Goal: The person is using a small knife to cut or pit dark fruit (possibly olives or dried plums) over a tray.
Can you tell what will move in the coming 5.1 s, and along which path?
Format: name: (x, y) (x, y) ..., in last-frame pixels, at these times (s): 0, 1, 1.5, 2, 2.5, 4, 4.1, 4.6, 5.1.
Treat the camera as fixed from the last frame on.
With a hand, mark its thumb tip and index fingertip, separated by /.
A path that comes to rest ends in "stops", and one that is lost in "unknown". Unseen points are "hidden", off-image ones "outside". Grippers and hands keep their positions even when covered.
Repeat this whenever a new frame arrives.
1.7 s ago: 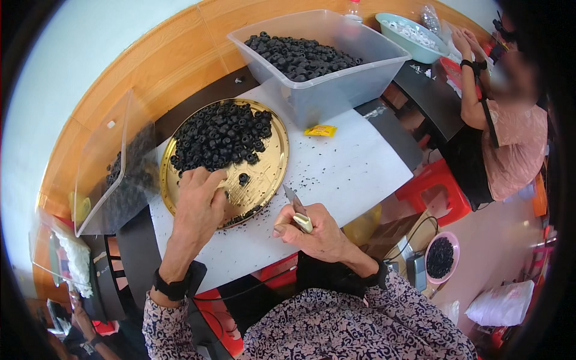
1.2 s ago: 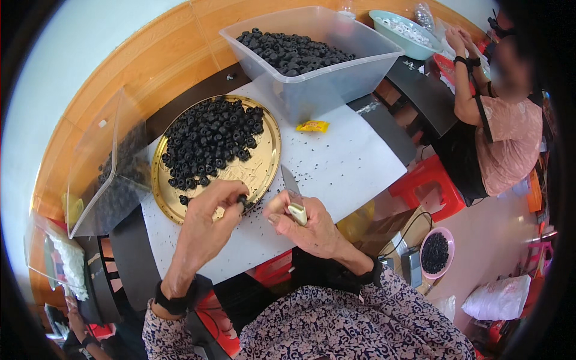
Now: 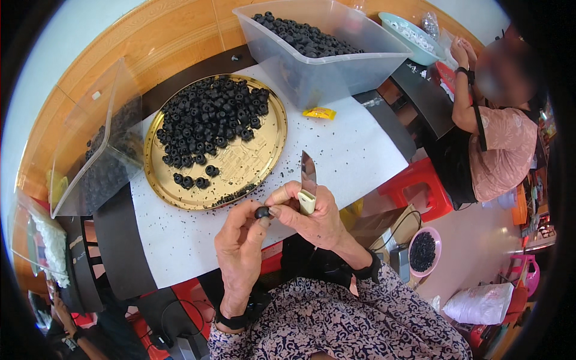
small knife with pale green handle: (308, 188) (262, 210) (256, 226) (255, 227) (269, 172) (303, 171) (306, 172) (304, 175) (296, 179)
small dark round fruit: (262, 212) (247, 218) (248, 218) (248, 218) (254, 240) hidden hidden hidden hidden
small dark round fruit: (212, 170) (212, 170) (212, 170) (212, 170) (212, 170) (212, 170) (212, 170) (223, 165) (266, 200)
left hand: (265, 221)/(260, 204) (247, 223)/(249, 207) (250, 230)/(247, 214) (250, 231)/(248, 215) (256, 247)/(257, 234) (67, 148)/(64, 136) (93, 140)/(85, 124) (219, 178)/(224, 163) (260, 206)/(261, 189)
right hand: (277, 208)/(272, 208) (269, 209)/(269, 204) (269, 219)/(264, 211) (265, 222)/(264, 211) (263, 187)/(269, 192) (278, 184)/(279, 194) (281, 187)/(280, 195) (283, 188)/(278, 192) (271, 195)/(269, 191)

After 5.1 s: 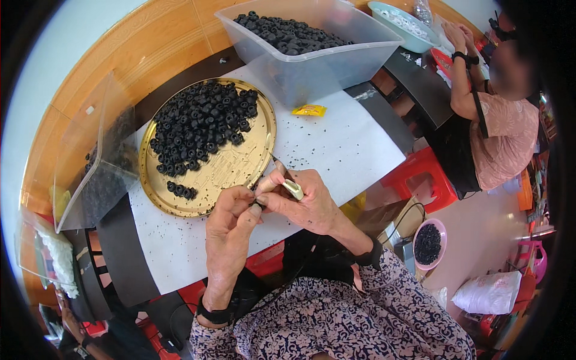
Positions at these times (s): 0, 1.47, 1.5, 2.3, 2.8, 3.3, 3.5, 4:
small knife with pale green handle: (287, 181) (249, 227) (249, 225) (266, 177) (255, 222) (248, 225) (247, 224) (265, 185)
small dark round fruit: (258, 204) (239, 221) (239, 220) (245, 240) (241, 217) (240, 220) (239, 221) (241, 231)
left hand: (254, 210)/(253, 192) (236, 228)/(241, 212) (236, 228)/(241, 212) (248, 247)/(251, 234) (239, 225)/(240, 208) (242, 230)/(240, 213) (242, 231)/(240, 217) (239, 235)/(248, 223)
right hand: (263, 198)/(261, 195) (261, 218)/(258, 210) (262, 219)/(259, 211) (256, 189)/(262, 192) (259, 219)/(261, 209) (261, 216)/(259, 209) (256, 216)/(260, 206) (257, 197)/(261, 194)

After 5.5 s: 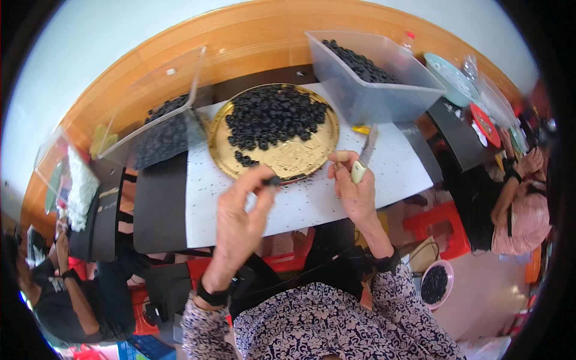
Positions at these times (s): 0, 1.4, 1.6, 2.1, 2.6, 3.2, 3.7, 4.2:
small knife with pale green handle: (364, 158) (357, 175) (353, 177) (322, 195) (336, 186) (344, 180) (338, 187) (301, 202)
small dark round fruit: (255, 164) (258, 172) (261, 173) (299, 193) (307, 187) (309, 189) (306, 191) (299, 190)
left hand: (270, 190)/(274, 177) (250, 180)/(253, 168) (254, 184)/(258, 168) (303, 204)/(301, 189) (307, 197)/(307, 179) (310, 199)/(306, 185) (305, 194)/(307, 183) (299, 201)/(299, 185)
right hand: (337, 166)/(329, 161) (330, 177)/(324, 175) (328, 179)/(322, 175) (313, 200)/(315, 186) (318, 191)/(320, 188) (322, 187)/(319, 189) (317, 190)/(320, 192) (308, 200)/(310, 190)

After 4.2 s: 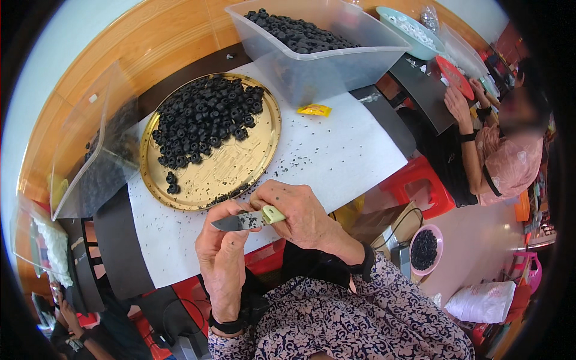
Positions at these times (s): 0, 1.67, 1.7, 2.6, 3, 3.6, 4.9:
small knife with pale green handle: (252, 220) (244, 233) (244, 232) (250, 222) (243, 230) (242, 189) (282, 191)
small dark round fruit: (242, 214) (235, 227) (235, 226) (236, 219) (237, 221) (246, 258) (225, 233)
left hand: (243, 230)/(241, 206) (234, 236)/(235, 220) (235, 236)/(236, 220) (236, 229)/(235, 214) (240, 230)/(238, 219) (248, 266)/(252, 250) (226, 243)/(224, 225)
right hand: (260, 214)/(259, 203) (261, 224)/(258, 212) (261, 223)/(258, 212) (260, 212)/(260, 208) (258, 220)/(258, 210) (253, 196)/(258, 190) (251, 214)/(255, 222)

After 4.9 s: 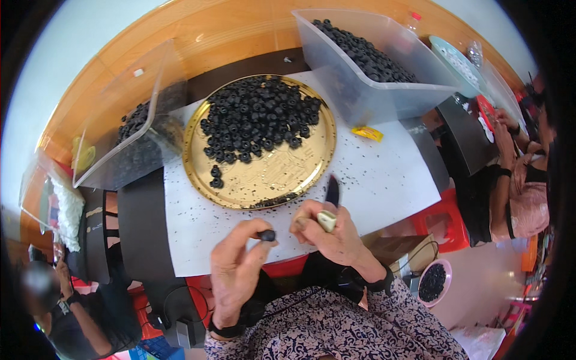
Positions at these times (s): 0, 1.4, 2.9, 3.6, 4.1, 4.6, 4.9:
small knife with pale green handle: (329, 206) (323, 220) (328, 218) (317, 210) (258, 241) (266, 237) (266, 238)
small dark round fruit: (217, 183) (278, 225) (284, 227) (271, 227) (250, 224) (254, 228) (258, 230)
left hand: (265, 246)/(268, 229) (273, 234)/(274, 212) (282, 234)/(283, 219) (275, 233)/(275, 223) (250, 234)/(252, 221) (253, 238)/(253, 222) (259, 240)/(257, 226)
right hand: (297, 222)/(297, 231) (290, 236)/(286, 219) (294, 233)/(291, 228) (292, 222)/(292, 225) (278, 241)/(275, 231) (279, 235)/(285, 221) (281, 234)/(286, 221)

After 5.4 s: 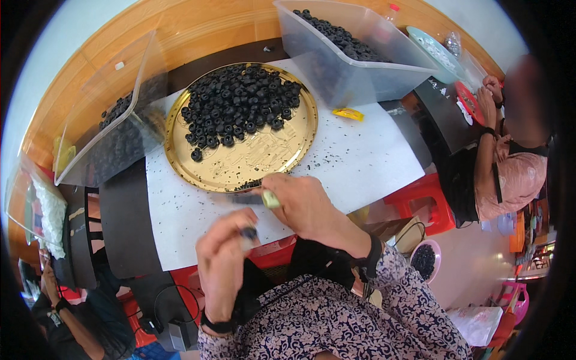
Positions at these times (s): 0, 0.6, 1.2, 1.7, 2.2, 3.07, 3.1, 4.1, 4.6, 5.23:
small knife with pale green handle: (252, 197) (289, 196) (291, 188) (257, 214) (255, 192) (263, 205) (264, 202) (290, 193) (294, 205) (304, 218)
small dark round fruit: (248, 232) (259, 209) (262, 208) (250, 209) (266, 228) (257, 208) (258, 207) (269, 216) (81, 110) hidden
left hand: (246, 234)/(245, 215) (260, 218)/(261, 201) (264, 216)/(265, 202) (253, 219)/(252, 201) (266, 239)/(268, 221) (259, 215)/(261, 197) (260, 215)/(262, 197) (267, 223)/(268, 211) (80, 116)/(79, 111) (194, 165)/(193, 155)
right hand: (262, 203)/(270, 193) (275, 211)/(279, 200) (276, 201)/(281, 195) (269, 207)/(268, 201) (265, 199)/(266, 191) (263, 213)/(273, 205) (263, 213)/(272, 205) (276, 207)/(285, 196) (277, 208)/(283, 205) (284, 210)/(282, 204)

